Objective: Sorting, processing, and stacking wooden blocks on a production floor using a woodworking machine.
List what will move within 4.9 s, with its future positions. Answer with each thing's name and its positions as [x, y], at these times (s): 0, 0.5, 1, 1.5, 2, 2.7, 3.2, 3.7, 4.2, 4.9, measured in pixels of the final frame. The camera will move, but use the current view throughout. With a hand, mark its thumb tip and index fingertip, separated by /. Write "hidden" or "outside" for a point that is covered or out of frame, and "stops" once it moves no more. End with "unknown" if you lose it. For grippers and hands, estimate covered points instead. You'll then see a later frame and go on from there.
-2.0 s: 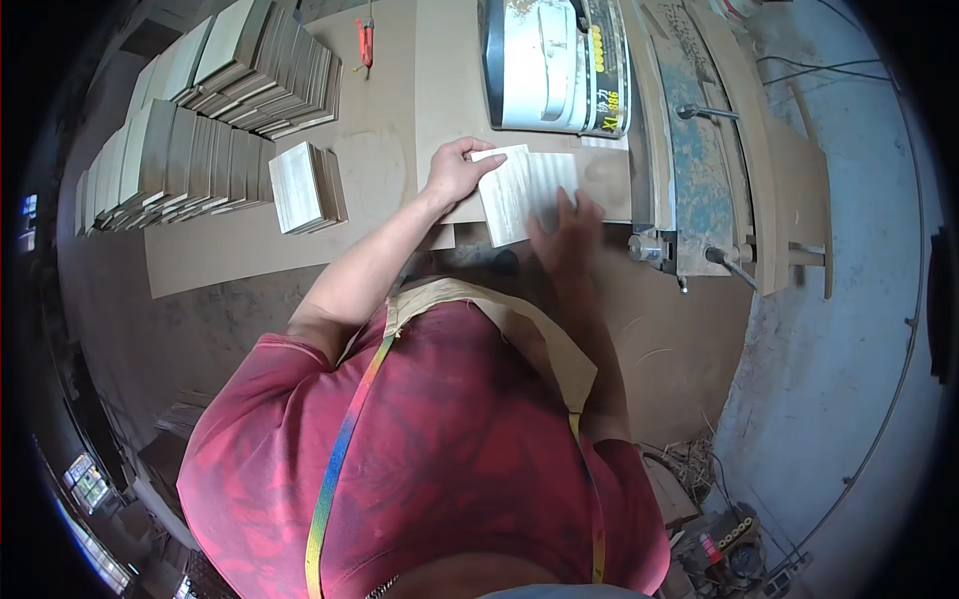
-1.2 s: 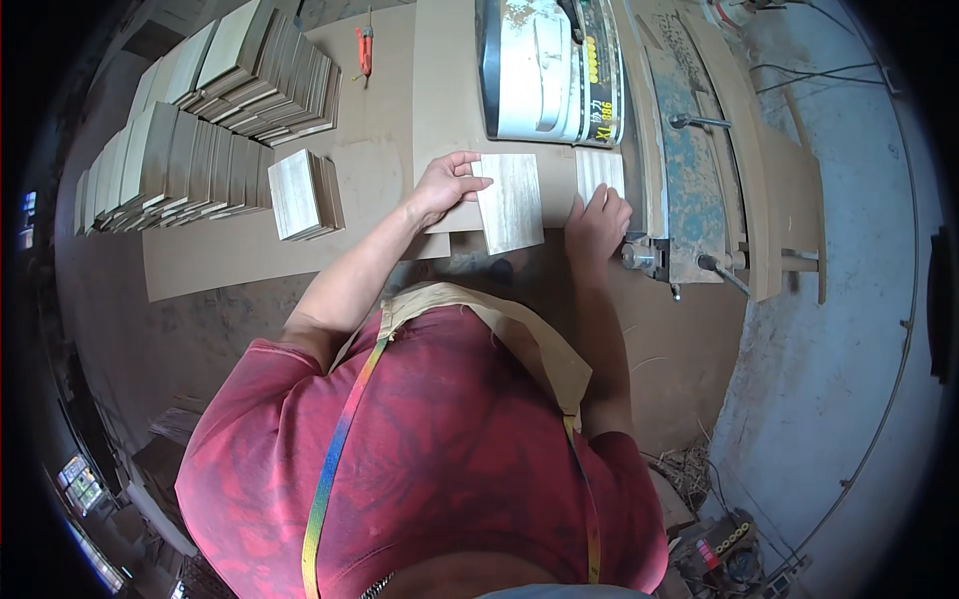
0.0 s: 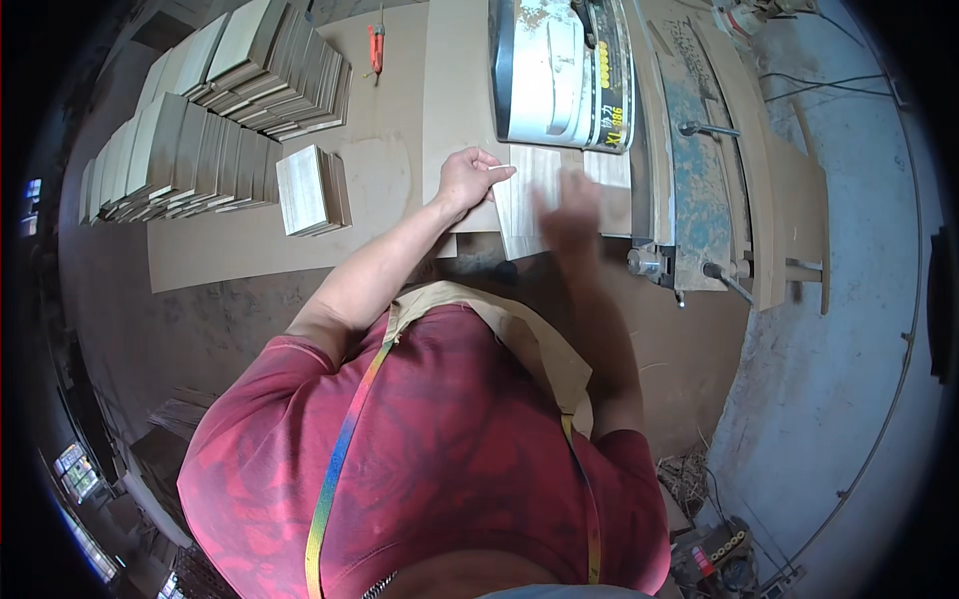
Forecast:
thin bunch of wooden boards: [520, 210] [515, 202] [509, 205] [520, 204] [513, 212] [541, 214] [612, 180] hidden hidden hidden
small stack of wooden boards: [310, 190] [310, 190] [310, 190] [310, 190] [310, 190] [310, 190] [310, 190] [327, 189] [337, 194] [342, 206]
pale wooden board: [542, 183] [604, 183] [604, 154] hidden hidden hidden hidden hidden hidden hidden
pale wooden board: hidden hidden [538, 192] [603, 172] hidden hidden hidden hidden hidden hidden
pale wooden board: hidden hidden hidden hidden [569, 209] [608, 166] hidden hidden hidden hidden
left hand: [498, 180]/[496, 170] [486, 174]/[486, 165] [495, 172]/[488, 168] [492, 172]/[484, 176] [495, 176]/[481, 182] [517, 184]/[515, 190] [499, 199]/[496, 210] [333, 216]/[327, 224] [350, 188]/[371, 195] [351, 205]/[372, 209]
right hand: [536, 192]/[562, 172] [582, 215]/[603, 201] [518, 221]/[542, 197] [582, 180]/[600, 166] [551, 237]/[575, 215] [523, 243]/[545, 213] [592, 203]/[612, 187] [496, 204]/[490, 176] [374, 185]/[387, 199] [375, 195]/[376, 213]

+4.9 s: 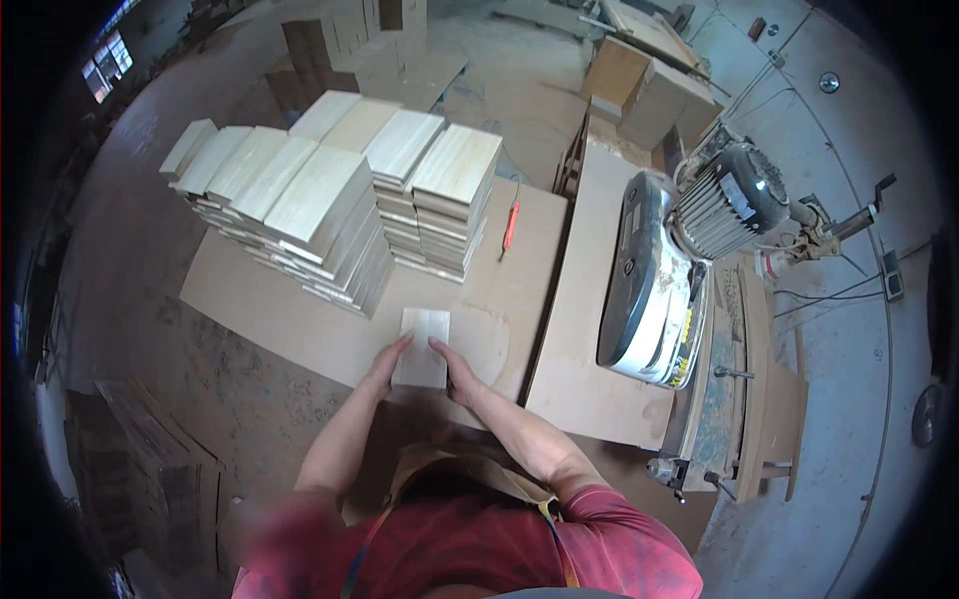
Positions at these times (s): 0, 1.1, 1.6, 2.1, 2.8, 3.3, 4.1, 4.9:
small stack of wooden boards: [423, 347] [550, 365] [574, 372] [585, 374] [591, 385] [587, 384] [589, 386] [581, 383]
left hand: [407, 338]/[418, 348] [521, 333]/[536, 333] [553, 331]/[552, 345] [559, 325]/[549, 327] [567, 329]/[553, 312] [563, 337]/[558, 327] [560, 336]/[554, 330] [550, 329]/[547, 328]
right hand: [434, 341]/[422, 353] [560, 358]/[539, 340] [590, 363]/[568, 346] [600, 370]/[578, 358] [563, 384]/[600, 367] [607, 415]/[630, 400] [560, 380]/[593, 369] [606, 408]/[629, 395]

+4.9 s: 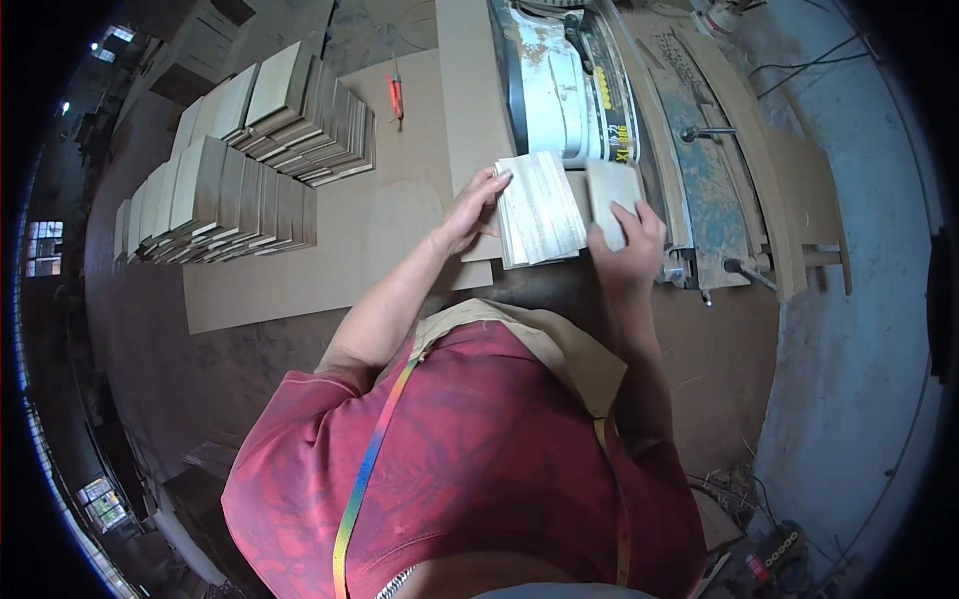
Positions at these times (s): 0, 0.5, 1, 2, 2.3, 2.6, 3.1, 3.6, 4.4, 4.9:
pale wooden board: hidden hidden hidden hidden hidden [572, 195] [618, 199] [617, 188] hidden hidden
left hand: [501, 175]/[508, 176] [513, 177]/[509, 177] [515, 179]/[512, 181] [506, 159]/[518, 174] [506, 162]/[520, 173] [508, 171]/[517, 178] [503, 189]/[502, 182] [520, 195]/[510, 188] [514, 187]/[507, 184] [514, 180]/[511, 181]
right hand: [598, 230]/[616, 207] [605, 191]/[616, 178] [615, 258]/[642, 237] [536, 232]/[562, 195] [545, 230]/[560, 195] [562, 233]/[578, 199] [605, 229]/[619, 212] [530, 232]/[559, 201] [597, 206]/[610, 191] [524, 230]/[555, 195]

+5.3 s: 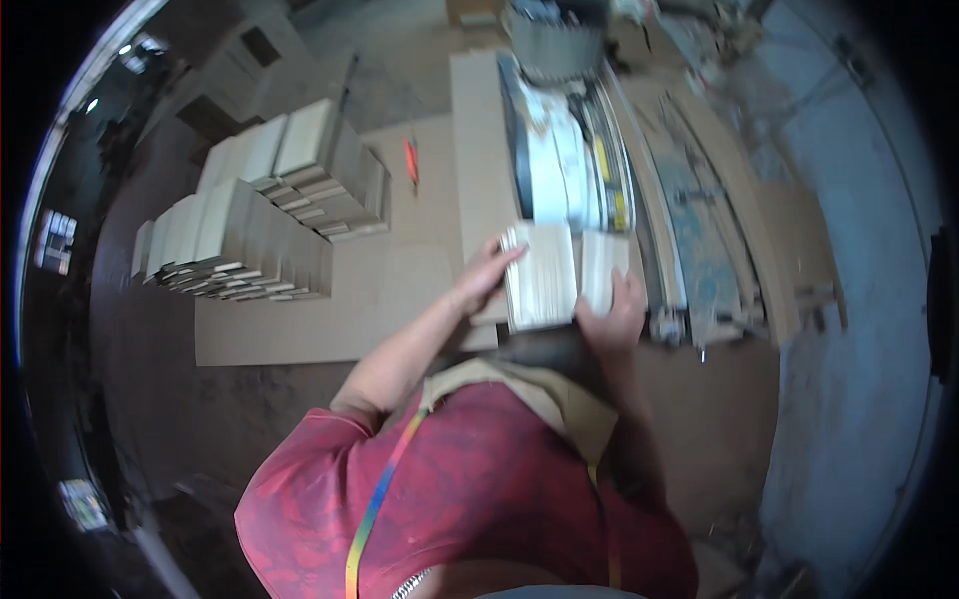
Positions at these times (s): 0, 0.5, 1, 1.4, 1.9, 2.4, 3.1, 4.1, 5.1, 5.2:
small stack of wooden boards: [539, 276] [522, 273] [535, 272] [519, 277] [521, 272] [526, 281] [535, 275] [530, 275] [535, 280] [537, 280]
pale wooden board: hidden hidden hidden [543, 263] [614, 258] hidden hidden hidden hidden hidden
pale wooden board: hidden hidden hidden hidden hidden [569, 265] [609, 248] hidden hidden hidden
left hand: [518, 246]/[515, 245] [504, 243]/[500, 238] [513, 239]/[507, 240] [502, 235]/[501, 238] [503, 249]/[500, 241] [520, 251]/[506, 243] [517, 248]/[504, 239] [514, 248]/[505, 244] [530, 242]/[516, 243] [528, 242]/[512, 243]
right hand: [580, 303]/[612, 274] [597, 272]/[612, 258] [532, 297]/[564, 261] [533, 304]/[559, 265] [597, 281]/[613, 262] [541, 306]/[574, 267] [590, 245]/[598, 234] [608, 281]/[620, 263] [563, 299]/[592, 266] [579, 302]/[607, 270]

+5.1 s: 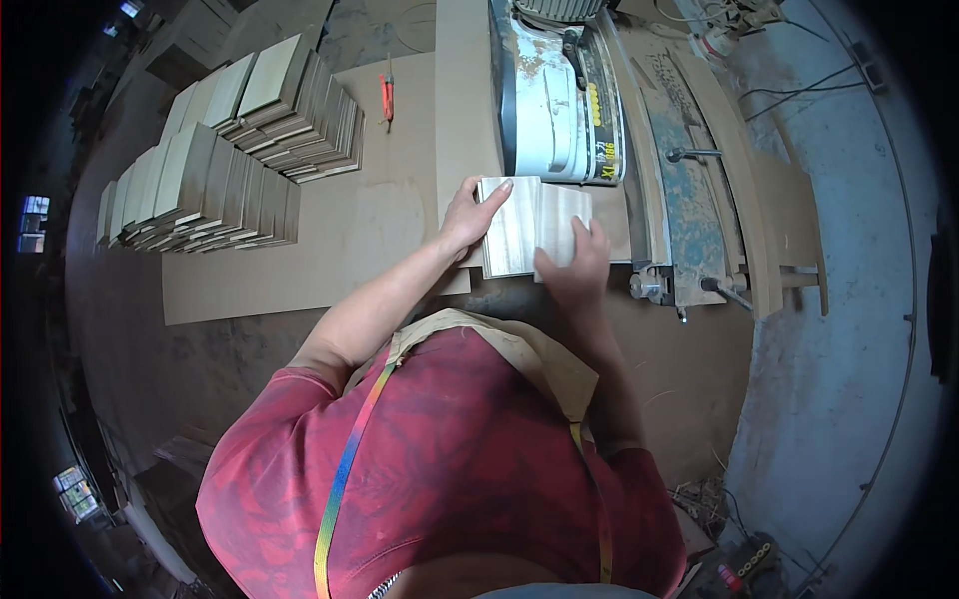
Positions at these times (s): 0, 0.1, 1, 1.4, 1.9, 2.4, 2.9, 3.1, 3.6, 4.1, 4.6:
small stack of wooden boards: [509, 226] [512, 226] [520, 228] [541, 231] [559, 235] [579, 241] [536, 231] [536, 229] [523, 236] [510, 240] [525, 243]
pale wooden board: [565, 223] [575, 224] [605, 207] hidden hidden hidden hidden hidden hidden hidden hidden
pale wooden board: hidden hidden hidden hidden hidden hidden hidden hidden [573, 231] [580, 228] [597, 233]
left hand: [507, 186]/[491, 187] [505, 187]/[487, 187] [507, 209]/[493, 195] [531, 208]/[506, 193] [551, 217]/[538, 203] [566, 214]/[548, 196] [523, 204]/[502, 193] [520, 207]/[501, 195] [506, 204]/[512, 202] [494, 214]/[493, 200] [503, 227]/[502, 204]
right hand: [538, 246]/[570, 215] [554, 251]/[585, 220] [587, 218]/[604, 204] [536, 256]/[568, 222] [620, 254]/[638, 239] [627, 242]/[639, 230] [537, 244]/[570, 217] [515, 261]/[550, 223] [550, 272]/[582, 231] [555, 272]/[585, 230] [576, 268]/[601, 237]

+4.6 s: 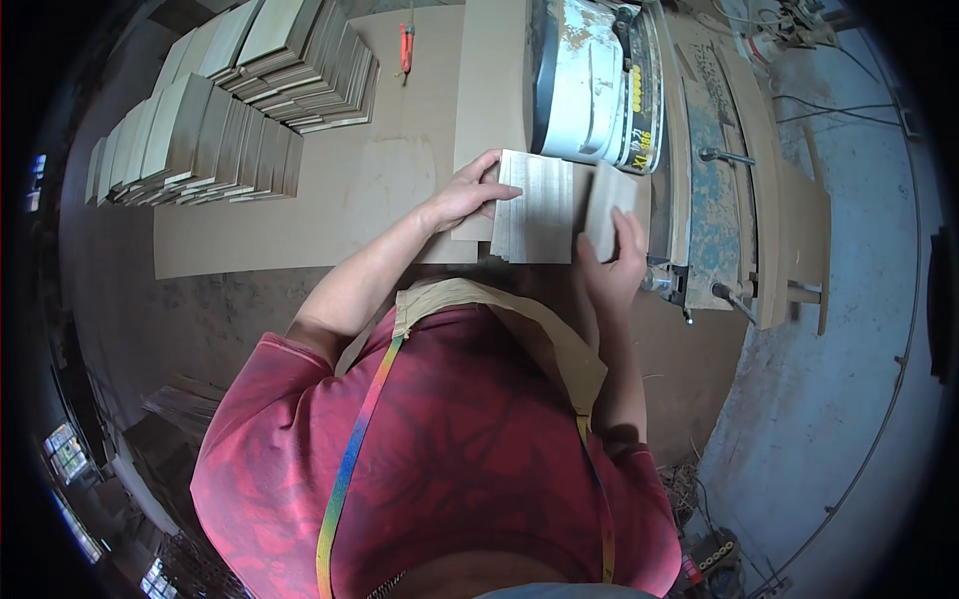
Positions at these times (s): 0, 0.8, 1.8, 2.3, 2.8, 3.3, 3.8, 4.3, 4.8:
small stack of wooden boards: [533, 208] [548, 201] [516, 209] [524, 201] [510, 200] [530, 193] [536, 187] [514, 202] [525, 200]
pale wooden board: [610, 210] [631, 178] hidden hidden hidden hidden hidden hidden hidden
pale wooden board: hidden hidden [559, 185] [572, 201] [610, 200] hidden hidden hidden hidden
pale wooden board: hidden hidden hidden hidden hidden [621, 205] [627, 182] hidden hidden
pale wooden board: hidden hidden hidden hidden hidden hidden hidden [617, 217] [625, 182]
left hand: [512, 190]/[513, 165] [543, 188]/[521, 162] [517, 169]/[511, 159] [515, 162]/[514, 154] [488, 181]/[487, 148] [512, 177]/[511, 151] [521, 162]/[513, 143] [504, 176]/[505, 156] [513, 178]/[513, 157]
right hand: [583, 241]/[612, 213] [579, 210]/[596, 192] [525, 211]/[561, 187] [547, 241]/[580, 204] [599, 201]/[615, 181] [599, 233]/[614, 216] [557, 185]/[588, 169] [589, 243]/[618, 229] [520, 217]/[549, 192]

